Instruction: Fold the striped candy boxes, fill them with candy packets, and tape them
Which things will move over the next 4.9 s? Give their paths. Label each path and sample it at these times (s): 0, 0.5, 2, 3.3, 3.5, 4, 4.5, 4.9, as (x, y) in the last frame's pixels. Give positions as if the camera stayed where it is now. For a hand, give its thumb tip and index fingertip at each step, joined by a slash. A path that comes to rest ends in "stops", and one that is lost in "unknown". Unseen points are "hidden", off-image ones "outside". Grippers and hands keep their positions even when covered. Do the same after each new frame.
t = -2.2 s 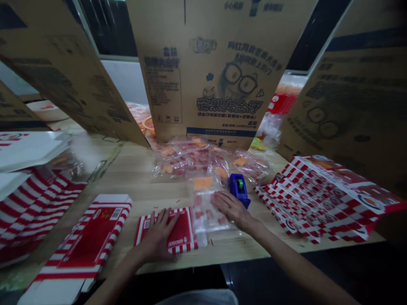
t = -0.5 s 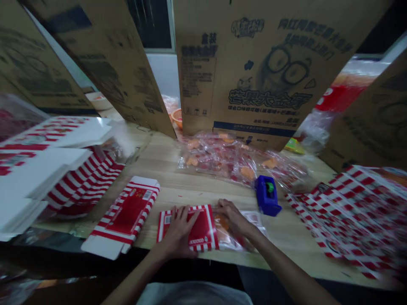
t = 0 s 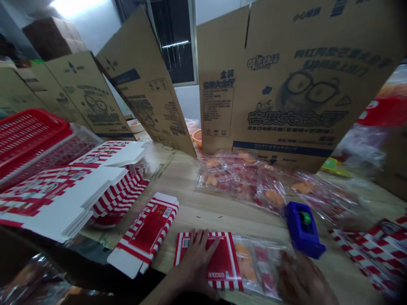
red and white striped candy box: (209, 260) (200, 254) (203, 257) (209, 247) (216, 255) (224, 295) (226, 303) outside
clear candy packet: (264, 267) (246, 258) (258, 262) hidden hidden hidden hidden hidden
left hand: (214, 301)/(218, 239) (207, 288)/(210, 237) (209, 292)/(214, 241) (219, 271)/(209, 226) (228, 273)/(206, 225) (215, 271)/(202, 231) (214, 257)/(213, 260) (210, 253)/(211, 246)
right hand: (285, 264)/(285, 250) (269, 255)/(269, 241) (252, 241)/(245, 231) (241, 255)/(246, 246) (240, 255)/(253, 258) (243, 264)/(242, 243) (242, 261)/(244, 268) (237, 257)/(233, 253)

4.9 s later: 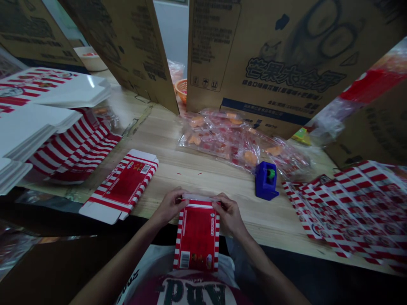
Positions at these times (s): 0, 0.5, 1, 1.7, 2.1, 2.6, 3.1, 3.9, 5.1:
red and white striped candy box: (198, 235) (199, 236) (200, 236) (200, 239) (200, 238) (202, 236) (202, 237) (209, 243) (262, 191)
left hand: (189, 201)/(191, 196) (189, 201)/(191, 202) (191, 199)/(190, 205) (193, 206)/(193, 210) (197, 207)/(198, 204) (198, 204)/(196, 205) (200, 202)/(196, 202) (215, 208)/(211, 210) unknown
right hand: (213, 203)/(210, 200) (213, 203)/(212, 204) (214, 202)/(216, 207) (218, 209)/(217, 209) (218, 212)/(216, 206) (275, 186)/(274, 189) unknown

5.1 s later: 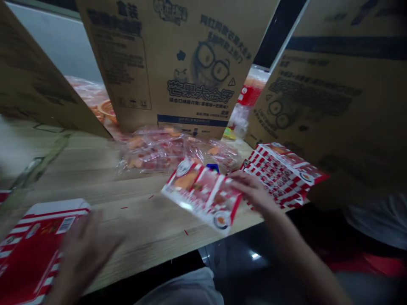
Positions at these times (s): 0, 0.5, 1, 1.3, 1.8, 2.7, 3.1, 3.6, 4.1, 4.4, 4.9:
red and white striped candy box: (35, 254) (34, 254) (34, 254) (134, 224) (154, 225) (151, 255) (151, 256) (153, 257) (154, 262) (156, 268) (156, 265)

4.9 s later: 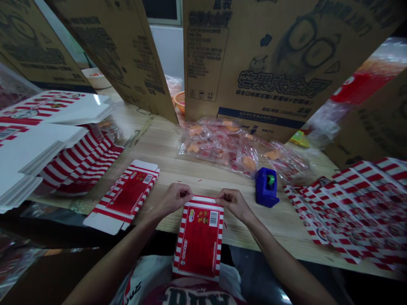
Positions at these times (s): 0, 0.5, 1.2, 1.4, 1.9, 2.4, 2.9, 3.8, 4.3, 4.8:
left hand: (192, 196)/(192, 201) (192, 204)/(194, 203) (195, 206)/(196, 206) (195, 207)/(197, 206) (189, 203)/(192, 204) (190, 203)/(191, 202) (195, 206)/(195, 198) (191, 204)/(189, 199) (193, 207)/(191, 200) (195, 209)/(193, 201)
right hand: (215, 201)/(218, 203) (216, 208)/(215, 207) (205, 205)/(210, 207) (202, 206)/(210, 208) (217, 205)/(215, 202) (213, 209)/(212, 205) (215, 208)/(213, 205) (212, 204)/(217, 199) (212, 206)/(213, 209) (216, 200)/(220, 206)

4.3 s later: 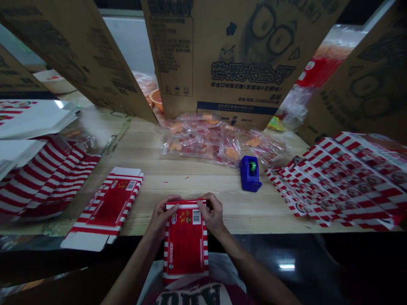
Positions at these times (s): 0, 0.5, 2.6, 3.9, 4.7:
red and white striped candy box: (186, 240) (187, 237) hidden (170, 228) (179, 217)
right hand: (200, 201)/(201, 204) (202, 194)/(207, 200) (256, 190)/(255, 192) (193, 196)/(192, 199) (222, 150)/(217, 152)

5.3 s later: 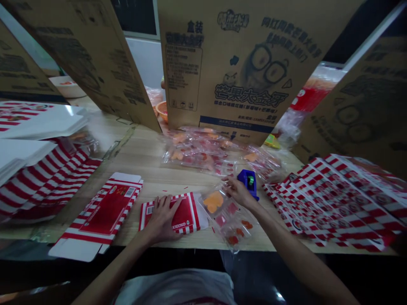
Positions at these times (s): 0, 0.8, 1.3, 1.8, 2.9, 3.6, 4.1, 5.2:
red and white striped candy box: (173, 213) (177, 215) (176, 217) (186, 232) (186, 248) stops
clear candy packet: (228, 216) (214, 211) hidden hidden hidden hidden hidden hidden
left hand: (179, 232)/(180, 199) (185, 238)/(187, 201) (187, 237)/(187, 201) (183, 219)/(178, 198) (179, 215)/(175, 208) (175, 217)/(175, 218) (177, 220)/(180, 220) (175, 216)/(177, 218)
right hand: (225, 187)/(223, 183) (222, 202)/(219, 196) (203, 217)/(203, 206) (203, 211)/(211, 206) (198, 216)/(200, 208) (195, 215)/(196, 216) (196, 217)/(199, 219) (197, 217)/(196, 212)

